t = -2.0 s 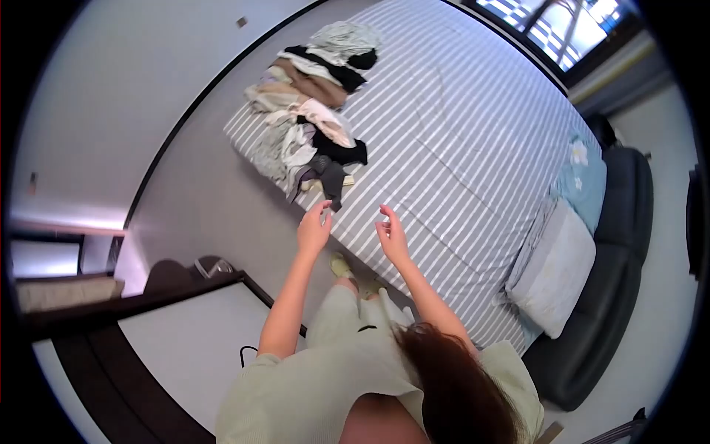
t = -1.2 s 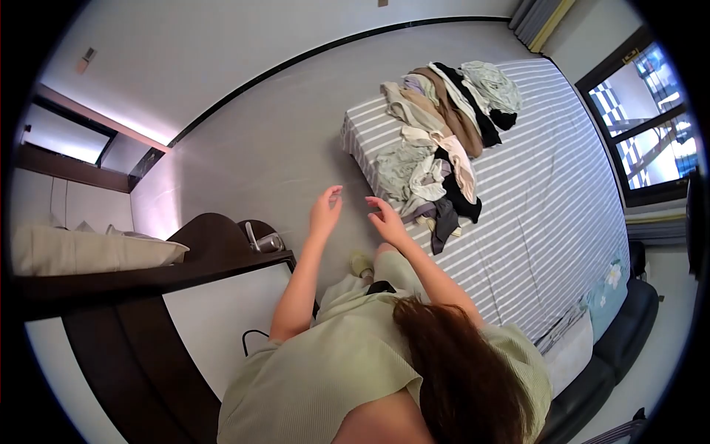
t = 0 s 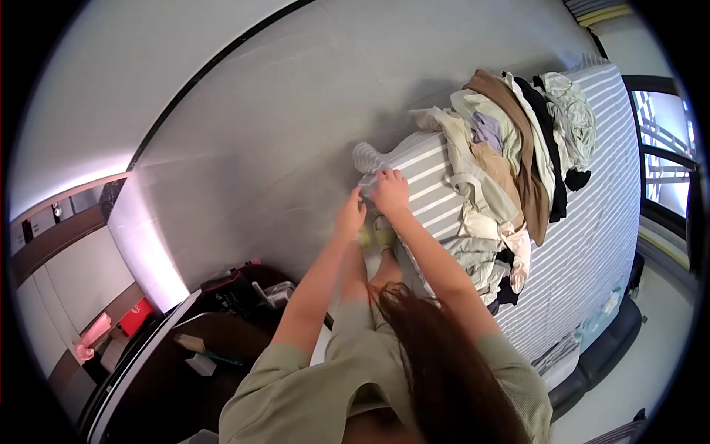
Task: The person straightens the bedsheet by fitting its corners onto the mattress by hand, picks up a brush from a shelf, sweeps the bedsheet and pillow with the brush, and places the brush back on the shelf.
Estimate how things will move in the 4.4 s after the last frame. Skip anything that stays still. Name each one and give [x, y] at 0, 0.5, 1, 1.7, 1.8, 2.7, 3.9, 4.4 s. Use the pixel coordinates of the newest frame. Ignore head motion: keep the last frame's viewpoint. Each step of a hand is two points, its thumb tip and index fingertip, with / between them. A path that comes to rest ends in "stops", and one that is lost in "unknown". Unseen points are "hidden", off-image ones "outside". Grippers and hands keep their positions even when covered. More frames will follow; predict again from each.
gray and white striped bedsheet: [560, 239] [550, 226] [547, 215] [556, 217] [564, 222] [563, 214] stops
left hand: [363, 206]/[359, 189] [370, 178]/[368, 176] [363, 170]/[359, 169] [360, 169]/[360, 166] [359, 171]/[360, 166] [442, 9]/[450, 9] unknown
right hand: [376, 187]/[380, 172] [380, 169]/[384, 165] [376, 168]/[379, 168] [367, 170]/[368, 172] [363, 173]/[365, 174] [496, 53]/[494, 47] [602, 23]/[602, 26] [631, 53]/[630, 54]

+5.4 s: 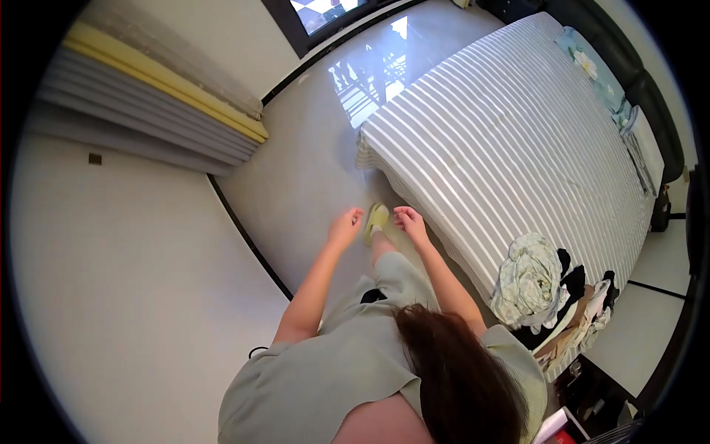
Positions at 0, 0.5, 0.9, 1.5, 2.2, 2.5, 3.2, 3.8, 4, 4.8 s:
gray and white striped bedsheet: [516, 155] [516, 155] [469, 133] [457, 141] [457, 138] [458, 131] [450, 123] [457, 121] [459, 113] [534, 161]
left hand: [360, 219]/[362, 214] [355, 149]/[354, 137] [367, 145]/[362, 141] [360, 143]/[358, 144] [357, 130]/[359, 122] [359, 134]/[358, 133] [347, 127]/[343, 128] [347, 125]/[346, 126] [353, 119]/[352, 119] [329, 87]/[333, 89]
right hand: [400, 213]/[395, 210] [366, 156]/[368, 157] [360, 145]/[369, 150] [361, 149]/[360, 154] [353, 147]/[352, 155] [359, 131]/[359, 134] [358, 124]/[354, 134] [351, 123]/[348, 132] [356, 118]/[352, 126] [341, 99]/[335, 102]

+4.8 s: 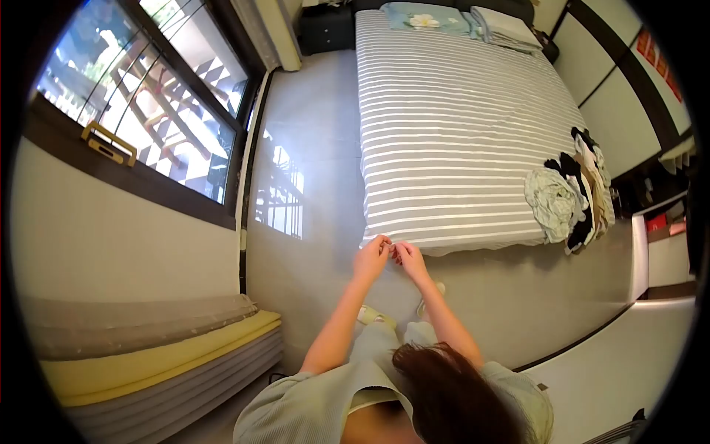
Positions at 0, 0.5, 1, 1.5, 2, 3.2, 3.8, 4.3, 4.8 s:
left hand: [386, 245]/[387, 243] [513, 256]/[512, 254] [597, 270]/[596, 269] [626, 242]/[626, 244] [644, 253]/[643, 254] [662, 219]/[662, 220] [662, 207]/[662, 206] [651, 194]/[651, 192] [643, 183]/[645, 180]
right hand: [398, 244]/[391, 251] [524, 270]/[516, 274] [593, 299]/[589, 298] [622, 273]/[618, 270] [641, 279]/[638, 277] [663, 237]/[661, 235] [664, 212]/[663, 211] [655, 198]/[653, 197] [647, 191]/[645, 191]

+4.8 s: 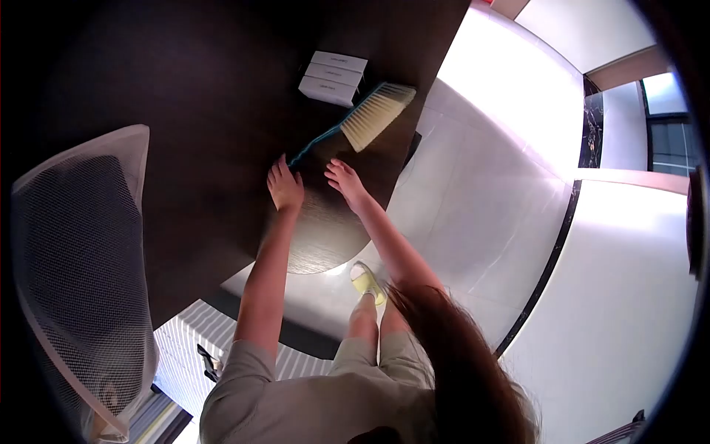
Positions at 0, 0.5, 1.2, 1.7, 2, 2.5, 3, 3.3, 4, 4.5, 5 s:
teal brush with cream bristles: [355, 120] [357, 119] [413, 230] [443, 344] [417, 389] [270, 425] [213, 420] [194, 404] [178, 383] [183, 325] [184, 338]
left hand: [296, 173]/[284, 155] [313, 177]/[306, 167] [391, 333]/[382, 312] [424, 410]/[430, 393] outside/[447, 435] outside [216, 437]/[218, 431] [192, 416]/[194, 411] [167, 383]/[170, 380] [175, 333]/[180, 334] [170, 348]/[173, 348]
right hand: [331, 164]/[331, 160] [326, 151]/[326, 149] [384, 299]/[385, 277] [428, 410]/[433, 399] [434, 438]/[437, 429] outside outside/[233, 443] [202, 421]/[207, 420] [173, 383]/[176, 383] [184, 335]/[187, 334] [183, 346]/[186, 343]

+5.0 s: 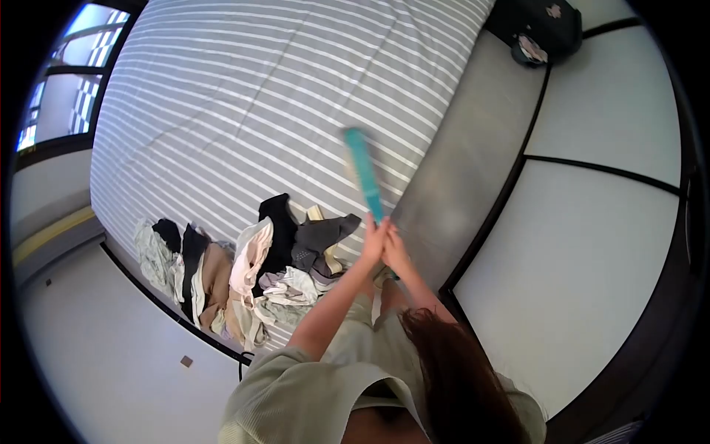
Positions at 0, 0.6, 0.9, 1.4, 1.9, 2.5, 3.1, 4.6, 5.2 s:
teal brush with cream bristles: [367, 183] [344, 139] [334, 155] [294, 124] [457, 133] [317, 66] [382, 81] [371, 52] [440, 48]
left hand: [387, 219]/[383, 218] [366, 180]/[362, 174] [346, 197]/[335, 191] [321, 148]/[317, 148] [445, 157]/[438, 156] [342, 84]/[340, 89] [390, 114]/[383, 115] [400, 89]/[393, 86] [454, 83]/[441, 83]
right hand: [382, 233]/[379, 227] [355, 180]/[353, 179] [342, 208]/[346, 201] [318, 154]/[319, 153] [431, 171]/[433, 166] [342, 91]/[342, 94] [380, 121]/[383, 117] [395, 94]/[394, 89] [445, 96]/[443, 90]

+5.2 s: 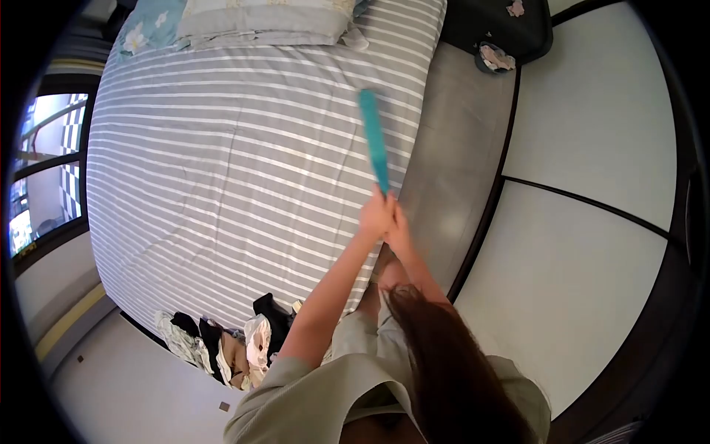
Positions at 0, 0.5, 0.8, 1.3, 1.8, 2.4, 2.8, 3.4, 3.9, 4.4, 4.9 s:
teal brush with cream bristles: [375, 147] [427, 133] [443, 112] [428, 72] [391, 37] [467, 41] outside outside [484, 61] [398, 48] [377, 227]
left hand: [392, 194]/[380, 191] [439, 175]/[424, 174] [458, 153]/[443, 154] [443, 108]/[426, 108] [415, 70]/[400, 73] [468, 65]/[455, 63] [430, 23]/[417, 22] [444, 0]/[432, 0] [486, 81]/[474, 78] [432, 66]/[426, 81] [409, 212]/[423, 214]
right hand: [384, 212]/[385, 197] [435, 185]/[440, 174] [448, 169]/[450, 156] [435, 117]/[439, 111] [413, 81]/[406, 79] [459, 69]/[463, 67] [430, 19]/[423, 21] [443, 4]/[435, 4] [478, 83]/[469, 80] [440, 81]/[436, 79] [429, 211]/[427, 207]

